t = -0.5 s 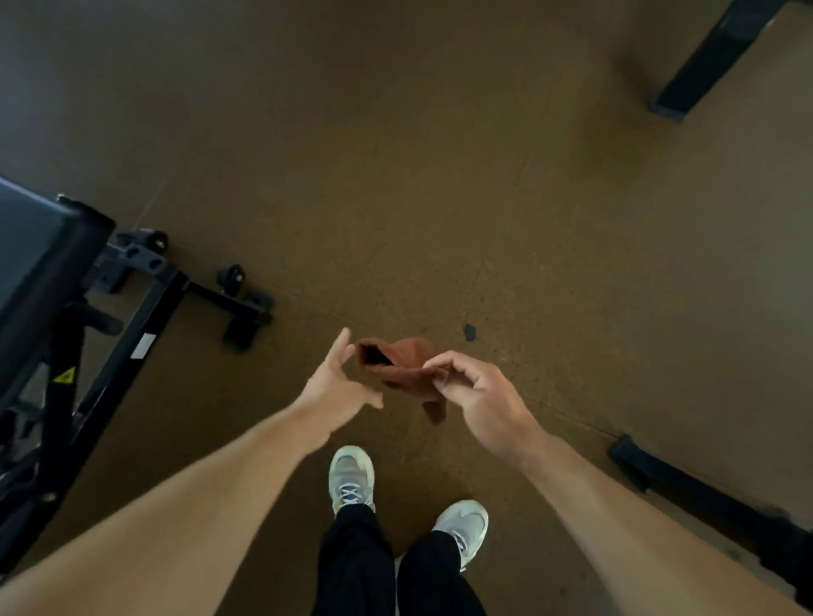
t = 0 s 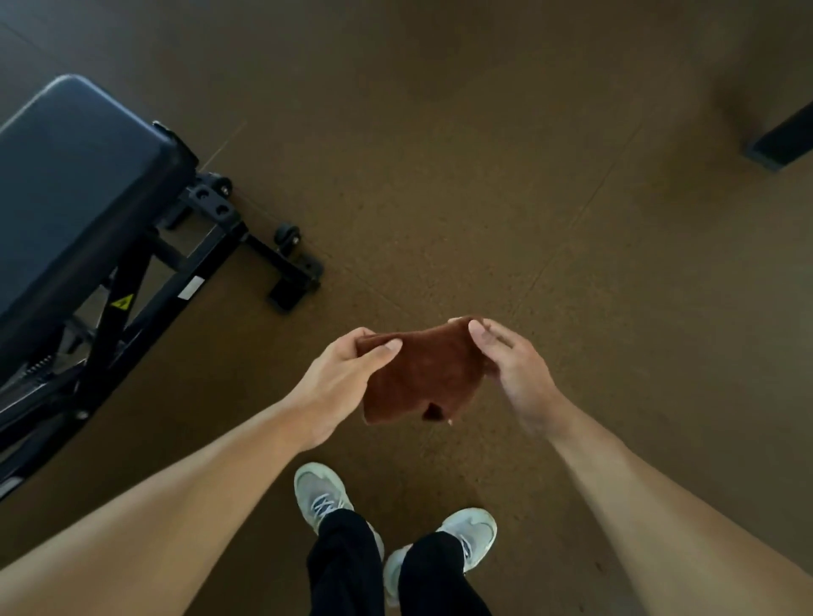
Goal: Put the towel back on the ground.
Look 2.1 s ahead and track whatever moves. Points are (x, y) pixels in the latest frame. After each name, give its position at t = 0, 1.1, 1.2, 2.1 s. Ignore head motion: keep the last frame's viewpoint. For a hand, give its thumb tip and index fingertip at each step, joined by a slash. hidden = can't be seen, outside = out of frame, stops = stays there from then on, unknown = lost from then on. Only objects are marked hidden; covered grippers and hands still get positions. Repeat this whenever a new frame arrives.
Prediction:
small brown towel: (423, 370) (263, 298) (275, 289) (282, 266)
left hand: (395, 340)/(396, 357) (255, 324)/(243, 297) (261, 312)/(253, 288) (251, 284)/(233, 258)
right hand: (466, 322)/(447, 329) (268, 312)/(281, 273) (294, 307)/(290, 283) (297, 255)/(304, 259)

